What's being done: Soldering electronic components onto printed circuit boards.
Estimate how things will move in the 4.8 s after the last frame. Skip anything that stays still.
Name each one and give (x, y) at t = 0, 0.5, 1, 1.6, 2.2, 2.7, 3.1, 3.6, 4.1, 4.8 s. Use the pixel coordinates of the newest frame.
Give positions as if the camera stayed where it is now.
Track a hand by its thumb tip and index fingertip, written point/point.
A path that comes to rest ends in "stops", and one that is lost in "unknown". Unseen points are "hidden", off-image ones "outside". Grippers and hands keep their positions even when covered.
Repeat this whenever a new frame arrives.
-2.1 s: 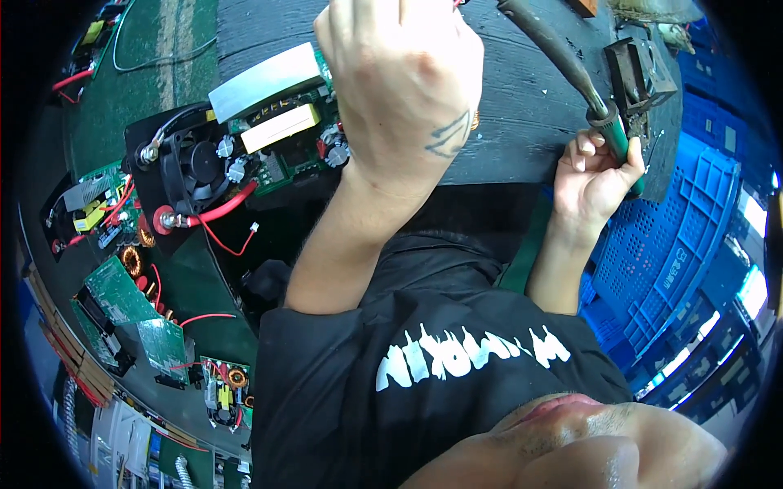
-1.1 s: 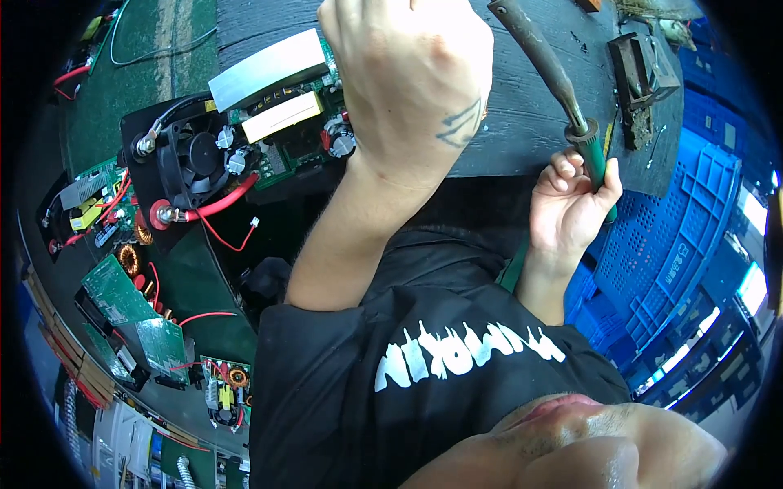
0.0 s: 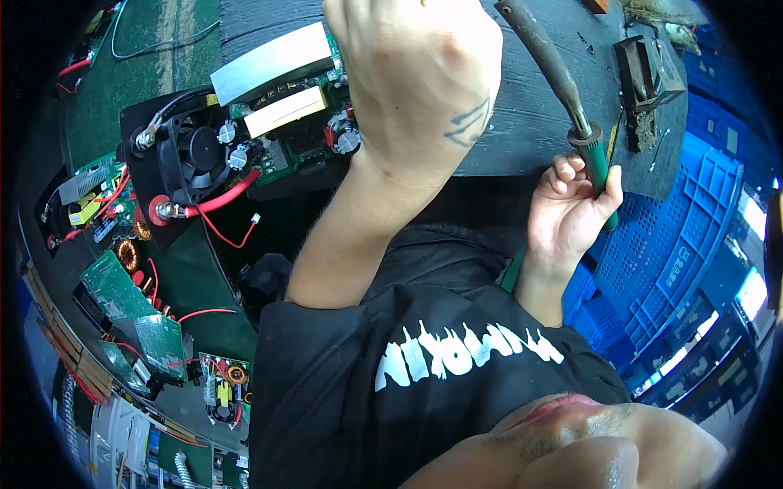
green-handled soldering iron: (575, 110) (569, 116) (618, 126) (616, 109) (608, 102) (608, 101) (606, 101) (606, 101) (606, 102) (614, 102)
left hand: outside outside outside outside outside (450, 12)/outside outside stops
right hand: (620, 172)/(586, 145) (619, 185)/(588, 151) (675, 208)/(644, 153) (675, 188)/(647, 136) (669, 174)/(642, 131) (668, 166)/(639, 127) (664, 163)/(637, 126) (666, 167)/(637, 124) (668, 162)/(638, 122) (664, 157)/(637, 125)

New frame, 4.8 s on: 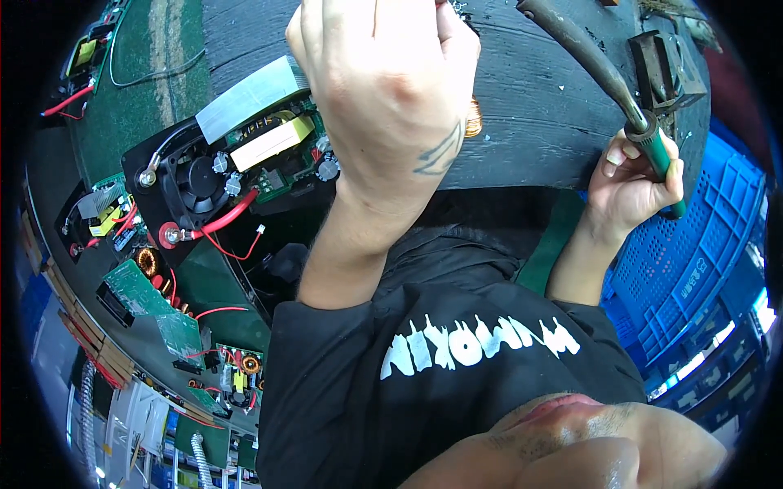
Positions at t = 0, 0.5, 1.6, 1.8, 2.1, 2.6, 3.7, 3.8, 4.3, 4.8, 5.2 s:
green-handled soldering iron: (628, 105) (620, 104) (599, 97) (600, 97) (600, 100) (604, 97) (607, 110) (608, 110) (611, 109) (615, 101) (618, 101)
left hand: outside (427, 16)/outside (434, 7)/outside (434, 6)/outside (431, 8)/outside (427, 11)/outside outside outside (458, 2)/outside (431, 11)/outside (437, 6)/outside
right hand: (681, 169)/(652, 132) (674, 165)/(648, 130) (664, 155)/(630, 116) (664, 154)/(632, 117) (665, 154)/(632, 120) (667, 155)/(634, 120) (659, 195)/(657, 143) (656, 197)/(658, 146) (658, 196)/(656, 141) (663, 174)/(651, 122) (666, 175)/(654, 127)

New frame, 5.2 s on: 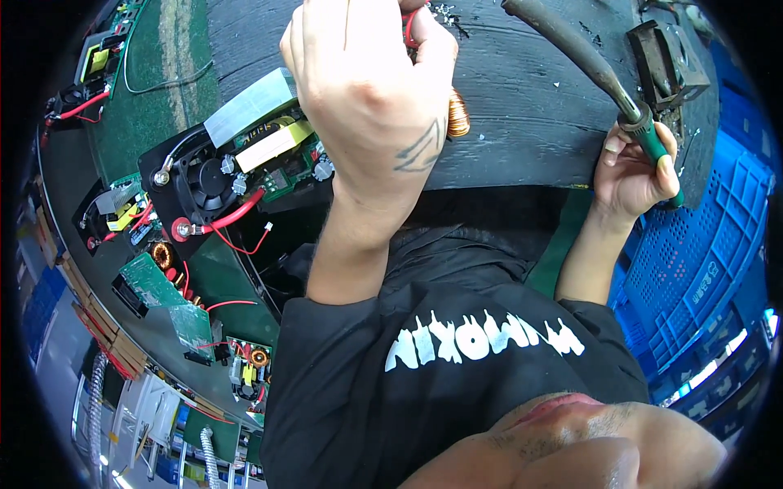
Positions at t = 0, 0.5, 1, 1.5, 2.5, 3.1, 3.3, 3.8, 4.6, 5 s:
green-handled soldering iron: (620, 98) (621, 94) (626, 88) (619, 64) hidden (627, 50) (582, 75) (588, 101) (539, 36) outside
circuit board with fan and wired black panel: (306, 142) (306, 142) (306, 142) (309, 149) hidden (187, 351) (218, 372) stops
left hand: (419, 11)/outside (411, 9)/outside (492, 23)/outside (287, 99)/(264, 93) (134, 388)/(130, 387) (170, 365)/(168, 362) (173, 353)/(167, 352) (339, 154)/(341, 138) (296, 430)/(290, 430) (289, 433)/(288, 430)
right hand: (671, 173)/(657, 123) (671, 167)/(659, 120) (668, 160)/(657, 116) (662, 132)/(650, 93) (673, 75)/(660, 58) (668, 110)/(649, 77) (635, 121)/(616, 85) (635, 150)/(614, 118) (615, 52)/(580, 52) outside

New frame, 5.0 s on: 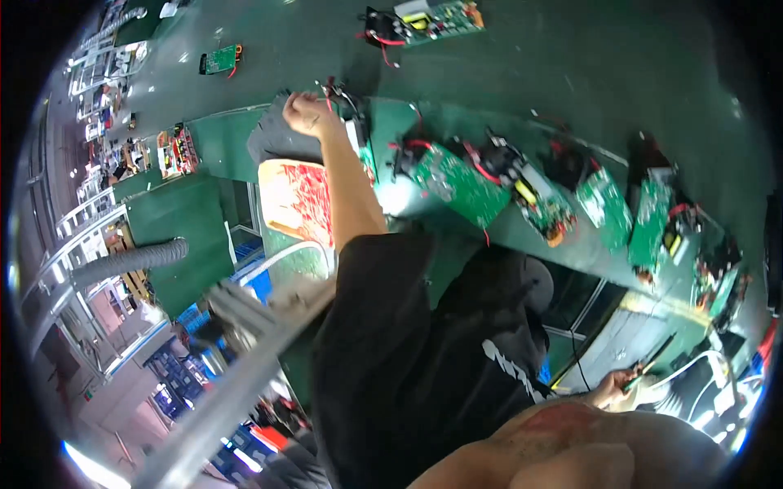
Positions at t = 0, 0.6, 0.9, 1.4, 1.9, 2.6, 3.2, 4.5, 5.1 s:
green-handled soldering iron: (646, 364) hidden hidden hidden hidden (613, 427) (584, 416) (553, 426) (548, 426)
circuit board with fan and loose red leads: (221, 60) (221, 60) (221, 60) (216, 59) (216, 61) (297, 4) (658, 406) (675, 385) (663, 408)
left hand: (296, 97)/(297, 91) (245, 91)/(247, 92) (231, 73)/(231, 78) (231, 63)/(231, 70) (224, 78)/(232, 77) (168, 26)/(179, 28) (704, 340)/(681, 354) (696, 354)/(691, 349) (682, 365)/(677, 366)
right hand: (638, 368)/(639, 361) (720, 190)/(716, 178) (701, 88)/(692, 77) (642, 6)/outside unknown

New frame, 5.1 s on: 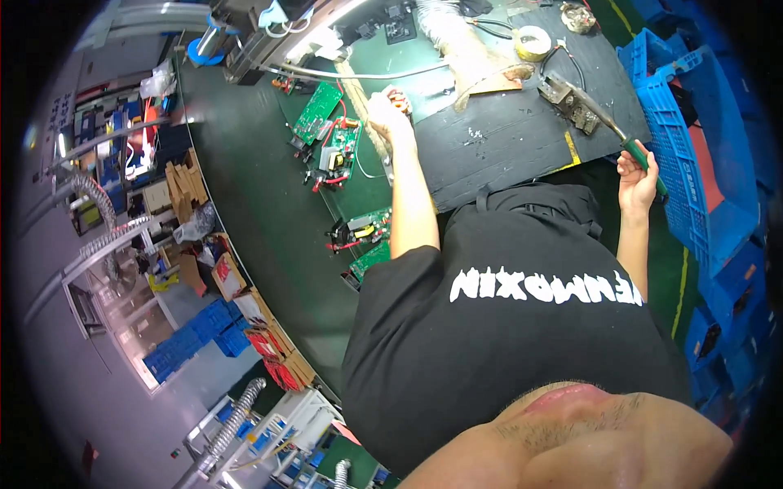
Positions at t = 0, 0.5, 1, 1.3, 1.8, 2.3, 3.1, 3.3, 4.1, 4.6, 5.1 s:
green-handled soldering iron: (620, 134) (618, 137) (620, 137) (624, 143) (623, 146) (605, 154) (612, 144) (613, 146) (613, 147) (618, 147) (622, 149)
circuit board with fan and loose red leads: (400, 122) (413, 138) (413, 133) (411, 131) (409, 153) stops
left hand: (377, 93)/(389, 86) (385, 117)/(395, 120) (422, 133)/(403, 126) (429, 148)/(410, 136) (415, 140)/(405, 133) (406, 156)/(403, 151) (483, 173)/(485, 158) (504, 150)/(512, 138) (721, 185)/(734, 181) (686, 249)/(702, 222) (655, 195)/(657, 183)
right hand: (651, 155)/(634, 140) (648, 156)/(631, 142) (648, 157)/(632, 143) (647, 159)/(631, 151) (643, 161)/(628, 160) (632, 164)/(618, 159) (634, 159)/(627, 150) (633, 159)/(625, 152) (631, 166)/(627, 159) (645, 158)/(631, 151) (640, 164)/(631, 157)

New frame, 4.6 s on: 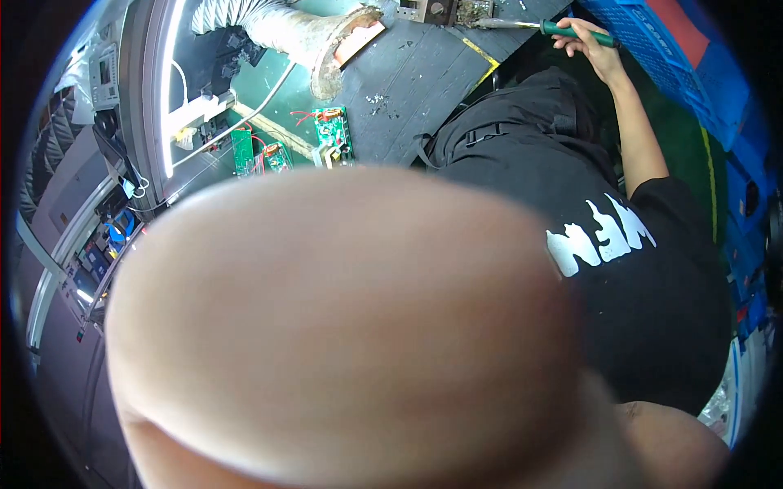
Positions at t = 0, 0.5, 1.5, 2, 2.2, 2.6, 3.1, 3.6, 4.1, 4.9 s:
green-handled soldering iron: (538, 26) (543, 27) (554, 29) (513, 40) (495, 42) (510, 58) (511, 52) (508, 43) (506, 47) (505, 59)
left hand: (442, 357)/(446, 337) (317, 303)/(288, 306) (388, 173)/(391, 165) (399, 163)/(402, 163) (406, 167)/(407, 175) (391, 224)/(373, 226) (377, 228)/(333, 232) (356, 176)/(320, 172) (337, 187)/(313, 178) (329, 166)/(312, 163)
right hand: (579, 26)/(560, 23) (576, 35)/(564, 29) (605, 41)/(587, 31) (560, 46)/(536, 31) (540, 48)/(514, 34) (560, 69)/(533, 53) (561, 62)/(533, 47) (557, 56)/(531, 39) (555, 59)/(530, 42) (555, 70)/(530, 52)

